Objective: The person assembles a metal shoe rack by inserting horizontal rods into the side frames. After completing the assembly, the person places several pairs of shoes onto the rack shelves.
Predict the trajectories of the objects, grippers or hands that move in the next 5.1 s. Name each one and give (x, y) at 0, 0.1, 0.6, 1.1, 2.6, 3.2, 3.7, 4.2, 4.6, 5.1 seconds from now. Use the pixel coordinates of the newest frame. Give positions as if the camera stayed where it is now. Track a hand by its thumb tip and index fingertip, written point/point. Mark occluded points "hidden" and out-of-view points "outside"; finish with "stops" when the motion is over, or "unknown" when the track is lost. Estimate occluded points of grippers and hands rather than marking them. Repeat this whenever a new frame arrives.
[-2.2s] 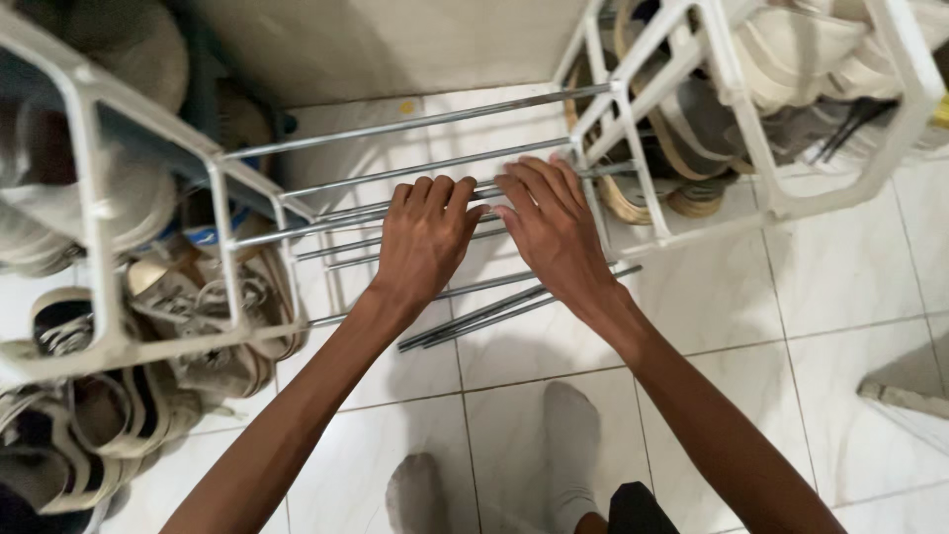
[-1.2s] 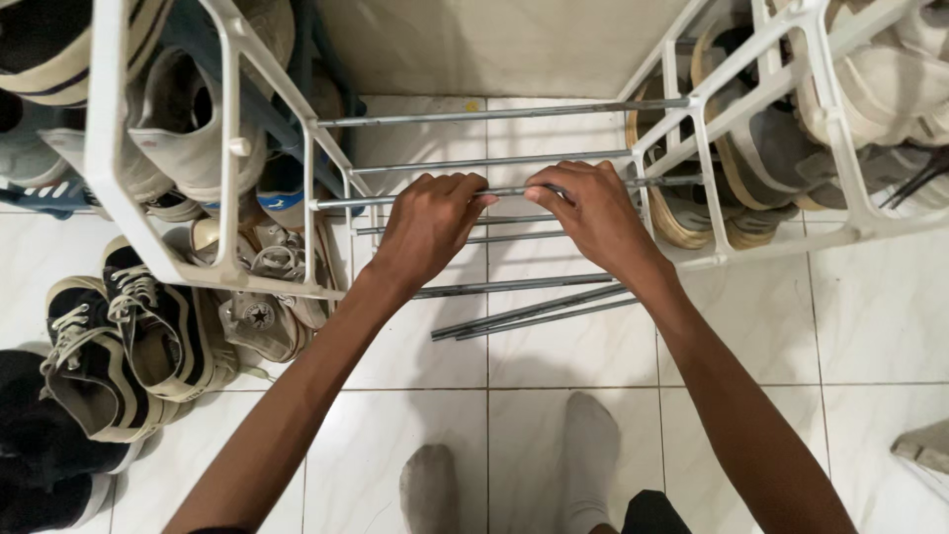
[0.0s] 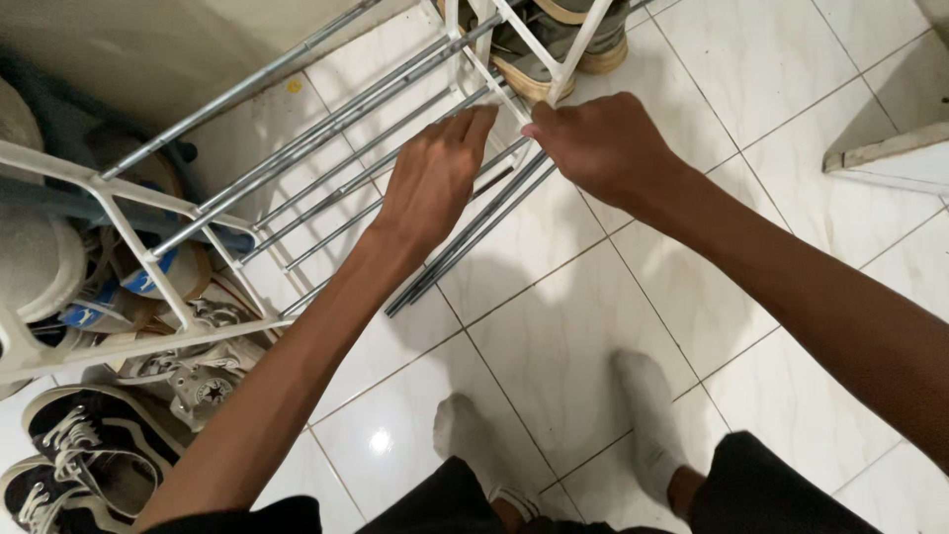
gray metal rod: (477, 224) (477, 224) (461, 227) (450, 230) (461, 226) (454, 220) (439, 231) (408, 245) (366, 253) (371, 233)
left hand: (456, 163)/(484, 117) (465, 163)/(491, 111) (457, 214)/(470, 193) (411, 279)/(409, 251) (398, 271)/(401, 258) (374, 266)/(381, 245) (339, 288)/(346, 257) (320, 301)/(324, 269) (276, 314)/(269, 290) (260, 328)/(245, 290)
right hand: (532, 140)/(555, 129) (555, 137)/(549, 126) (524, 191)/(546, 181) (474, 223)/(474, 213) (472, 223)/(458, 220) (464, 227)/(467, 215) (435, 240)/(439, 224) (356, 282)/(357, 259) (301, 289)/(309, 271) (298, 277)/(321, 262)

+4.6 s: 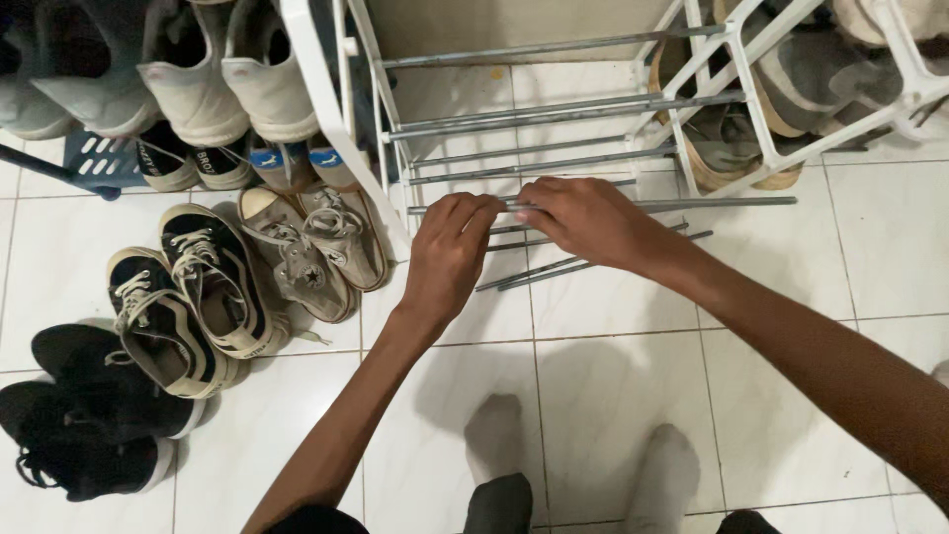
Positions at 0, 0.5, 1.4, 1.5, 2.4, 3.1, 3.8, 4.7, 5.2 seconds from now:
gray metal rod: (601, 205) (615, 192) (609, 203) (612, 200) (639, 199) (614, 197) (611, 199) (608, 195) (618, 199)
left hand: (484, 227)/(499, 205) (463, 233)/(480, 198) (430, 214)/(399, 205) (427, 214)/(401, 204) (426, 223)/(409, 205) (422, 220)/(403, 207) (424, 224)/(404, 212) (451, 255)/(403, 207) (462, 257)/(404, 208)
right hand: (516, 216)/(522, 207) (512, 208)/(522, 208) (497, 206)/(509, 204) (498, 207)/(509, 203) (505, 216)/(517, 207) (474, 217)/(473, 207) (442, 216)/(448, 215) (440, 210)/(438, 201) (429, 210)/(432, 213)

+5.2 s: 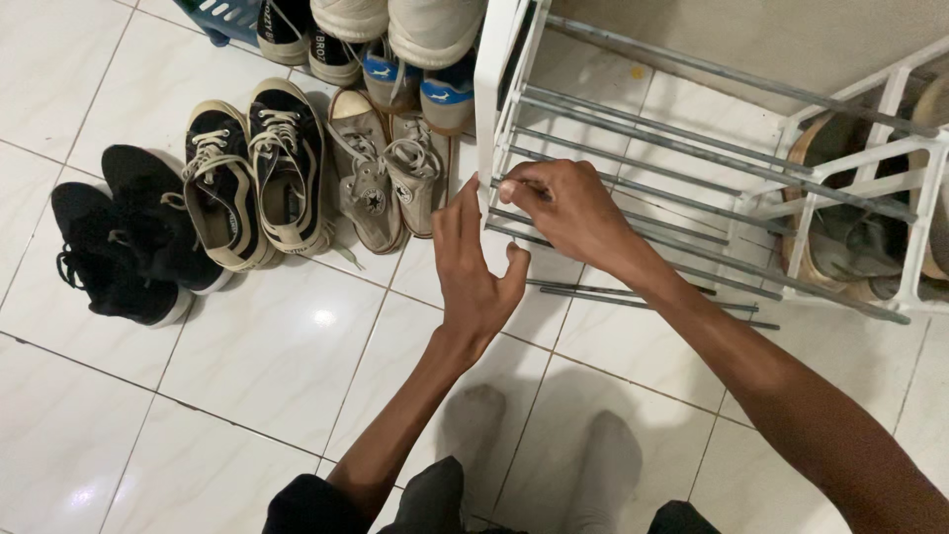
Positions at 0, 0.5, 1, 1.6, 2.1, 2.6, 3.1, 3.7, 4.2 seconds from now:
gray metal rod: (700, 249) (684, 239) (692, 247) (683, 240) (707, 239) (710, 243) (692, 233) stops
left hand: (511, 246)/(472, 177) (499, 245)/(470, 180) (499, 251)/(468, 180) (535, 246)/(533, 234) (700, 251)/(720, 247) (838, 287)/(886, 269) (864, 274)/(903, 256) (867, 272)/(913, 268) (860, 276)/(849, 264)
right hand: (497, 187)/(497, 190) (511, 195)/(520, 188) (506, 194)/(515, 204) (533, 209)/(554, 201) (725, 257)/(741, 237) (870, 301)/(898, 301) (878, 281)/(933, 265) (887, 284)/(932, 267) (880, 283)/(909, 280)

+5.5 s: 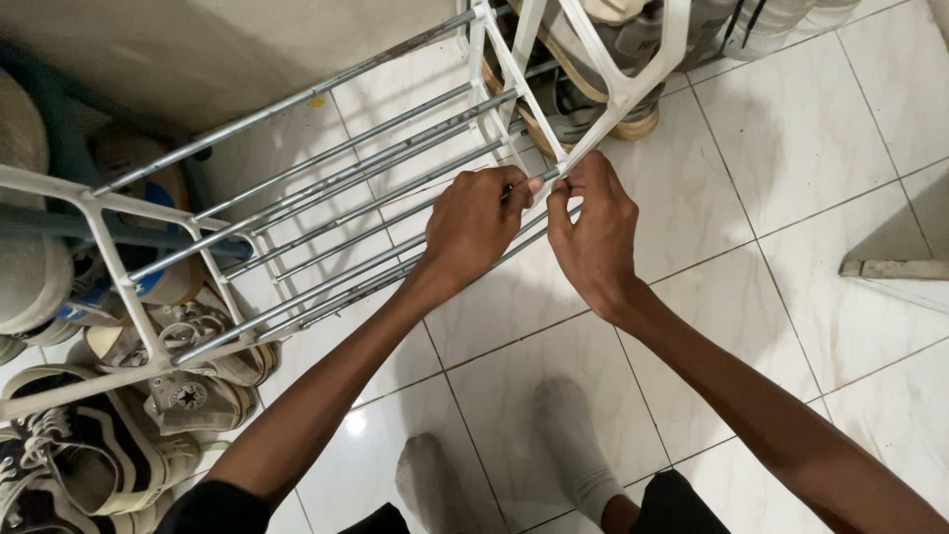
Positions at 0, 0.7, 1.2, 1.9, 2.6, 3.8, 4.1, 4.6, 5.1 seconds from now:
gray metal rod: (371, 263) (359, 258) (347, 238) (341, 248) (326, 250) (333, 245) stops
left hand: (536, 182)/(526, 205) (494, 217)/(484, 200) (344, 252)/(326, 241) (309, 265)/(295, 271) (304, 269)/(283, 271) (316, 261)/(304, 260) (319, 260)/(312, 259) (315, 261)/(296, 257) (308, 268)/(290, 262)
right hand: (557, 183)/(565, 174) (533, 191)/(558, 207) (420, 234)/(422, 214) (333, 256)/(344, 245) (340, 247)/(328, 241) (351, 241)/(334, 235) (340, 249)/(338, 240) (329, 262)/(317, 244) (333, 256)/(313, 250)

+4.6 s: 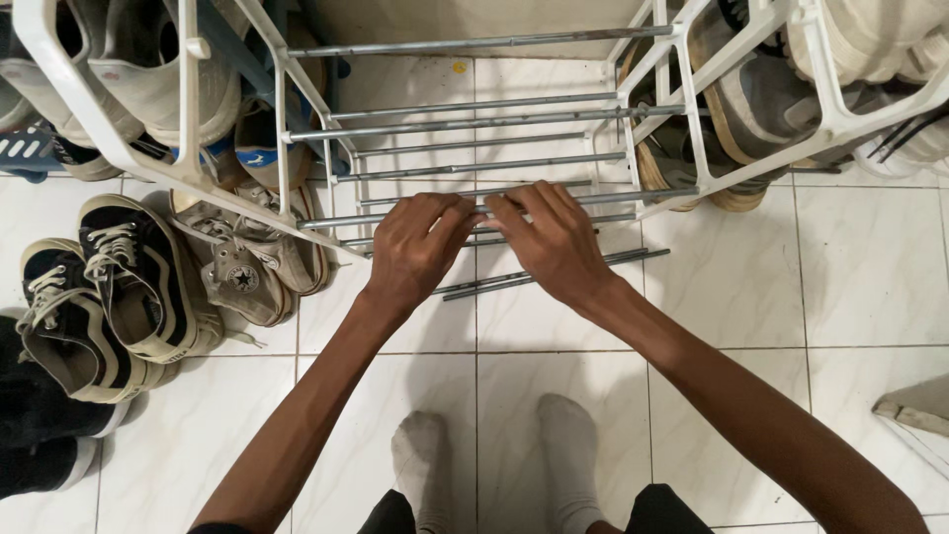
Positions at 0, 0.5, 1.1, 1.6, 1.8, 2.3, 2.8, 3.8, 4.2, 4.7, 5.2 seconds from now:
gray metal rod: (500, 208) (504, 212) (505, 216) (505, 207) (503, 209) (516, 213) (477, 202) (444, 201) (426, 198) stops
left hand: (482, 217)/(471, 208) (472, 221)/(464, 210) (475, 221)/(462, 224) (485, 209)/(481, 203) (527, 217)/(526, 215) (682, 260)/(651, 254) (690, 203)/(705, 176) (713, 179)/(712, 175) (692, 218)/(728, 205) (707, 239)/(740, 225) (798, 249)/(825, 226)
right hand: (494, 222)/(495, 201) (497, 218)/(485, 207) (481, 221)/(489, 221) (509, 186)/(515, 190) (559, 192)/(571, 200) (705, 246)/(727, 264) (719, 219)/(737, 182) (712, 203)/(714, 195) (728, 204)/(733, 213) (763, 216)/(768, 212) (836, 231)/(841, 224)

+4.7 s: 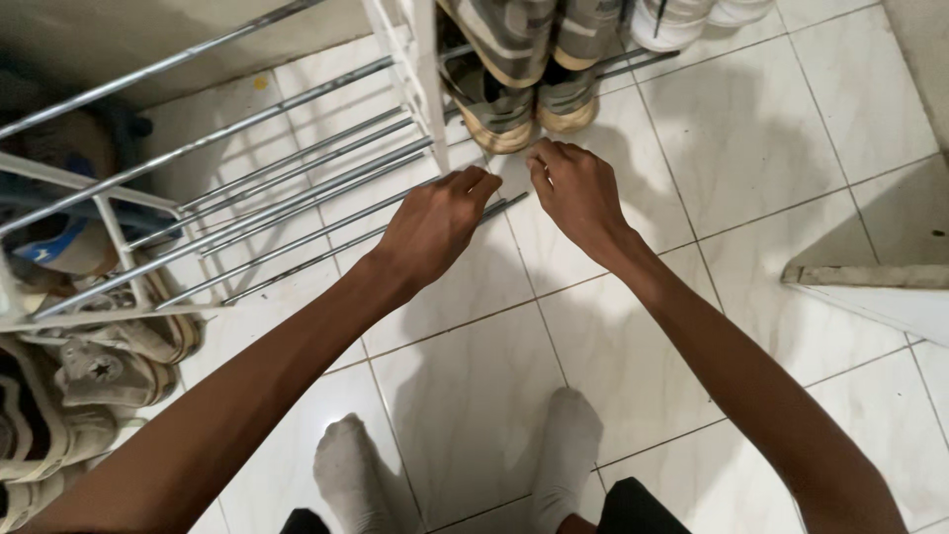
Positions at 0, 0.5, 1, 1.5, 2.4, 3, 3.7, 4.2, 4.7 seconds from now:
gray metal rod: (602, 76) (602, 76) (602, 76) (602, 100) (601, 138) (601, 185) (527, 244) (408, 286) (371, 308)
left hand: (465, 207)/(491, 184) (599, 183)/(613, 153) (614, 188)/(622, 148) (607, 175)/(607, 138) (598, 169)/(597, 139) (606, 193)/(614, 170) (526, 248)/(538, 224) (421, 278)/(420, 269) (383, 304)/(386, 294)
right hand: (533, 164)/(537, 159) (634, 154)/(638, 145) (628, 164)/(625, 132) (619, 162)/(616, 138) (623, 165)/(619, 132) (651, 170)/(649, 164) (587, 214)/(575, 207) (473, 256)/(461, 252) (439, 276)/(425, 271)

